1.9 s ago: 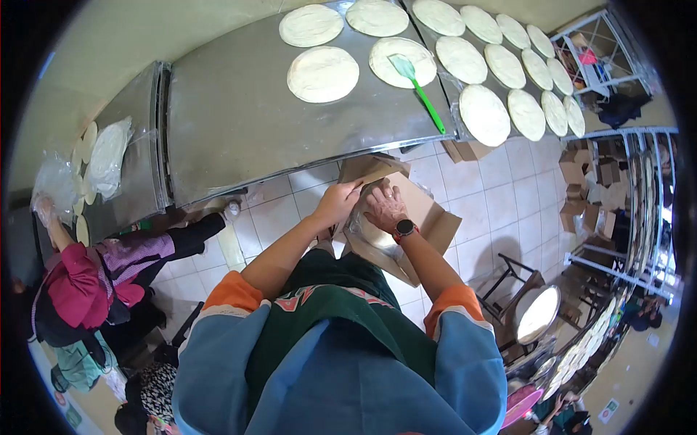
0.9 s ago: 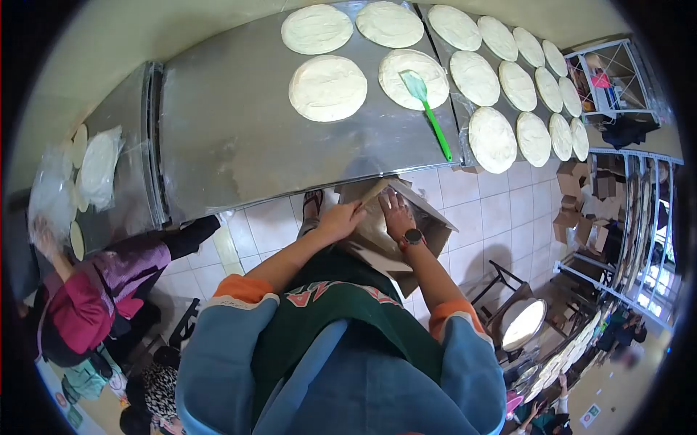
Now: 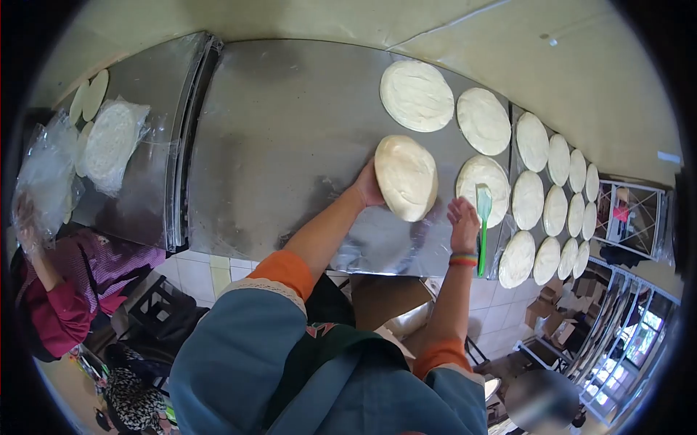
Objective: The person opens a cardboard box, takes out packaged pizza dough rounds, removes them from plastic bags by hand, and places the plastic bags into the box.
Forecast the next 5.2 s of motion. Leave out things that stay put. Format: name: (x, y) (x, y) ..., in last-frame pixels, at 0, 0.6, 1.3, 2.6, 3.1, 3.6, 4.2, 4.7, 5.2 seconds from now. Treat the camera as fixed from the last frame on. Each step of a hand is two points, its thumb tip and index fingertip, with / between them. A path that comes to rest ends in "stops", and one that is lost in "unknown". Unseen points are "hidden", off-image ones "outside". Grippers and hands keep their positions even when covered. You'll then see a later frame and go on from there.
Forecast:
green spatula: (484, 226) (484, 226) (484, 226) (490, 219) (505, 203) (530, 222) (520, 216) stops
pizza dough round: (406, 177) (238, 94) (245, 69) stops
pizza dough round: (417, 96) (417, 91) (315, 145) (228, 140) stops
pizza dough round: (482, 191) (482, 191) (482, 191) (488, 192) (453, 182) (311, 211) (231, 221) stops
pizza dough round: hidden hidden hidden hidden hidden hidden hidden (405, 312) (422, 345)
clear plastic bag: hidden hidden hidden hidden hidden hidden hidden (405, 312) (422, 345)
left hand: (383, 150)/(408, 157) (216, 93)/(232, 77) (185, 110)/(193, 107) (467, 165)/(478, 184) (449, 157)/(462, 161) (299, 206)/(319, 198) (196, 233)/(205, 221) (255, 261)/(248, 252) (407, 338)/(420, 316)
right hand: (465, 203)/(460, 197) (454, 118)/(441, 108) (344, 137)/(329, 132) (489, 258)/(492, 254) (506, 235)/(491, 238) (512, 234)/(515, 233) (502, 229)/(517, 223) (408, 320)/(410, 306) (429, 361)/(438, 352)

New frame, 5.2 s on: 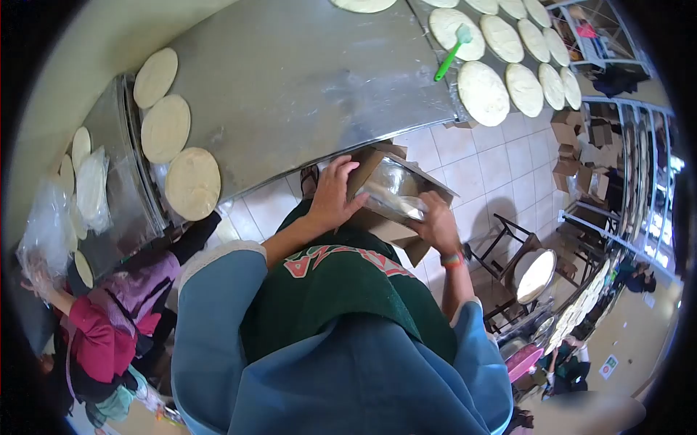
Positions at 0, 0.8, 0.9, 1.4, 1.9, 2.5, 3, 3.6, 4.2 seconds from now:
pizza dough round: (363, 4) (363, 4) (363, 4) (363, 4) outside (224, 38) (208, 38) stops
pizza dough round: (394, 201) (392, 172) (388, 172) (425, 213) (411, 199) (388, 182) (386, 166) (462, 155) (450, 200)
clear plastic bag: (394, 201) (387, 167) (381, 168) (418, 209) (404, 198) (382, 179) (379, 162) (464, 154) (452, 204)
left hand: (366, 195)/(358, 160) (345, 161)/(370, 152) (349, 141)/(368, 149) (329, 14)/(354, 19) outside (200, 52)/(209, 37) (192, 60)/(203, 57) (430, 151)/(439, 145) (415, 155)/(433, 166)
right hand: (415, 219)/(417, 202) (447, 151)/(451, 131) (441, 160)/(444, 138) (454, 216)/(452, 207) (442, 203)/(438, 197) (423, 174)/(419, 165) (426, 167)/(425, 158) (497, 206)/(511, 197) (526, 191)/(522, 189)

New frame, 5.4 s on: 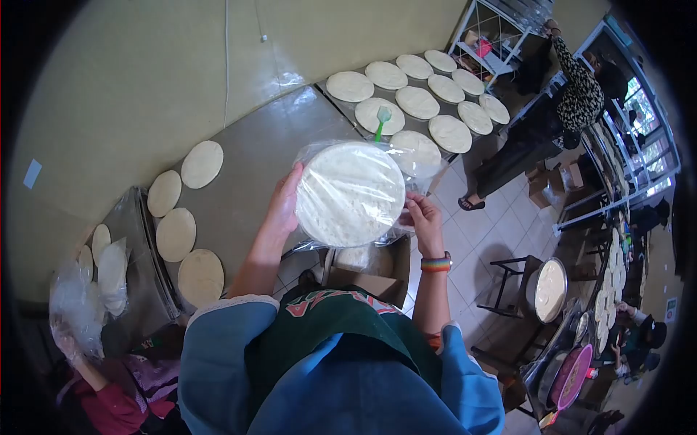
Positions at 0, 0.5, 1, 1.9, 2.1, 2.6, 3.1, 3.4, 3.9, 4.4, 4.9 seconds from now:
pizza dough round: (351, 195) (327, 205) (314, 180) (270, 140) stops
pizza dough round: hidden hidden (353, 257) (353, 257) (356, 258) (331, 204) (344, 223) (346, 214) (335, 191) (324, 207) (294, 189)
clear plastic bag: (355, 195) (321, 203) (237, 217) (248, 220) (251, 207) (299, 245) hidden hidden hidden hidden (222, 218)
clear plastic bag: hidden hidden (353, 257) (353, 257) (356, 258) (319, 200) (339, 219) (337, 214) (331, 191) (317, 201) (235, 191)
left hand: (298, 164)/(319, 165) (267, 185)/(283, 185) (199, 224)/(207, 223) (212, 236)/(218, 223) (215, 233)/(220, 220) (272, 184)/(321, 186) (310, 201)/(332, 198) (301, 193)/(321, 192) (283, 184)/(308, 177) (265, 188)/(289, 186) (194, 213)/(212, 206)
right hand: (415, 202)/(410, 197) (377, 203)/(374, 194) (314, 175)/(314, 169) (367, 263)/(380, 245) (375, 266)/(384, 248) (375, 255)/(369, 247) (401, 175)/(403, 164) (416, 167)/(412, 161) (409, 196)/(407, 197) (379, 213)/(373, 211) (321, 188)/(317, 187)

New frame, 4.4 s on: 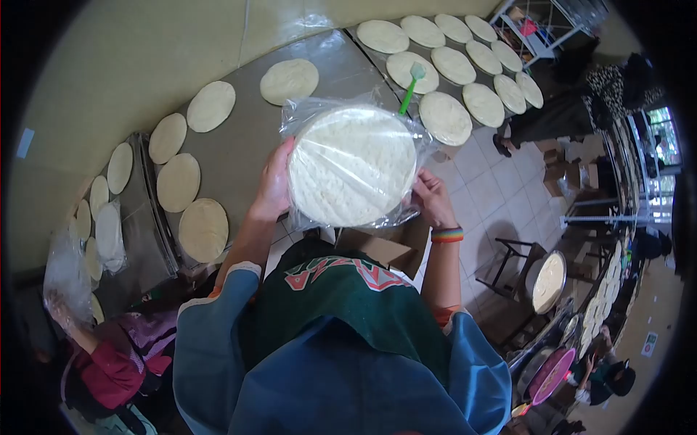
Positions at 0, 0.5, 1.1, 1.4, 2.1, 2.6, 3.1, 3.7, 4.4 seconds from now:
cardboard box: (383, 244) (383, 244) (383, 244) (383, 244) (381, 231) (410, 262) stops
pizza dough round: (290, 82) (290, 82) (289, 82) (277, 71) stops
pizza dough round: (353, 165) (315, 139) (340, 61) (339, 60) (330, 50) stops
pizza dough round: hidden hidden hidden hidden (367, 206) (372, 216) (404, 204) (412, 196) (421, 172)
clear plastic bag: hidden (230, 168) (222, 161) (218, 154) (220, 140) (264, 167) (332, 230) hidden hidden
clear plastic bag: (355, 163) (248, 138) hidden hidden hidden hidden hidden hidden hidden
clear plastic bag: hidden hidden hidden hidden (367, 206) (372, 216) (406, 204) (414, 193) (426, 170)
left hand: (286, 138)/(314, 137) (198, 163)/(219, 154) (179, 181)/(199, 178) (176, 177)/(196, 176) (186, 159)/(193, 149) (246, 187)/(262, 177) (339, 144)/(376, 167) (368, 176)/(384, 165) (374, 170)/(380, 151)
right hand: (412, 180)/(405, 176) (347, 142)/(342, 139) (308, 92)/(312, 93) (314, 75)/(317, 74) (389, 223)/(388, 230) (382, 228)/(394, 213) (427, 248)/(425, 242) (477, 180)/(477, 179) (497, 203)/(491, 201)

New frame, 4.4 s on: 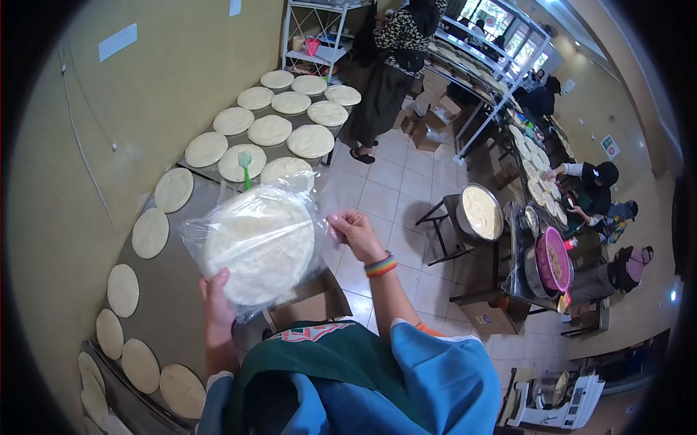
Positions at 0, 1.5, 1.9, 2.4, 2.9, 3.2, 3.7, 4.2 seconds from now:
pizza dough round: (259, 246) (248, 259) (254, 241) (267, 233) (272, 258) (265, 295) (212, 214) (202, 219)
clear plastic bag: (261, 241) (259, 261) (273, 249) (294, 236) (289, 259) (266, 286) hidden hidden
left hand: (222, 271)/(223, 254) (200, 271)/(214, 255) (214, 247)/(234, 233) (233, 239)/(252, 224) (239, 263)/(256, 247) (207, 298)/(220, 289) (135, 375)/(142, 367) (144, 369)/(146, 365)
right hand: (336, 215)/(331, 218) (322, 249)/(310, 223) (336, 246)/(335, 227) (346, 254)/(353, 221) (328, 265)/(331, 247) (292, 288)/(289, 278) (209, 225)/(208, 216) (291, 287)/(284, 282)

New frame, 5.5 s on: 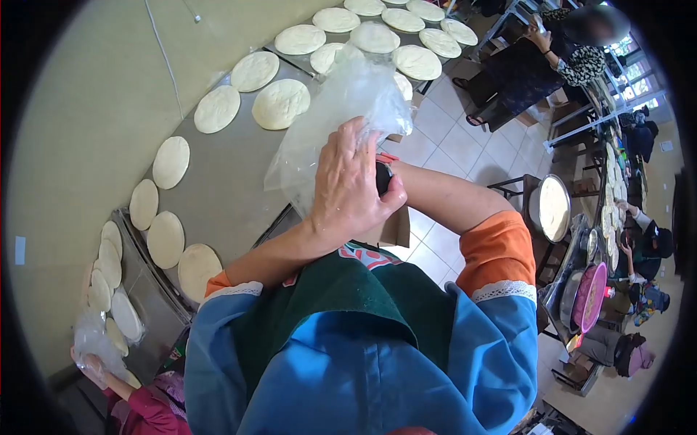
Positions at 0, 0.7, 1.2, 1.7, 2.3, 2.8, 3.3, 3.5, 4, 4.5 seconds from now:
pizza dough round: hidden (366, 140) (325, 153) (346, 174) (333, 132) (344, 156) (341, 168) (332, 159) (316, 149) (277, 189)
clear plastic bag: (338, 114) (235, 131) (324, 229) (341, 237) hidden hidden hidden hidden hidden hidden
clear plastic bag: hidden (371, 138) (333, 156) (349, 176) (332, 130) (339, 152) (339, 171) (339, 161) (326, 147) (287, 179)
left hand: (394, 179)/(376, 132) (225, 157)/(193, 143) (254, 138)/(295, 128) (290, 143)/(321, 140) (261, 145)/(290, 122) (267, 172)/(306, 150) (277, 148)/(308, 144) (265, 141)/(296, 134) (236, 146)/(267, 136) (220, 192)/(241, 183)
right hand: (338, 151)/(333, 140) (366, 135)/(358, 130) (354, 216)/(335, 192) (367, 109)/(367, 91) (403, 98)/(409, 96) (416, 97)/(416, 94) (403, 113)/(398, 107) (442, 105)/(431, 95) (414, 133)/(412, 134) (345, 159)/(340, 160)

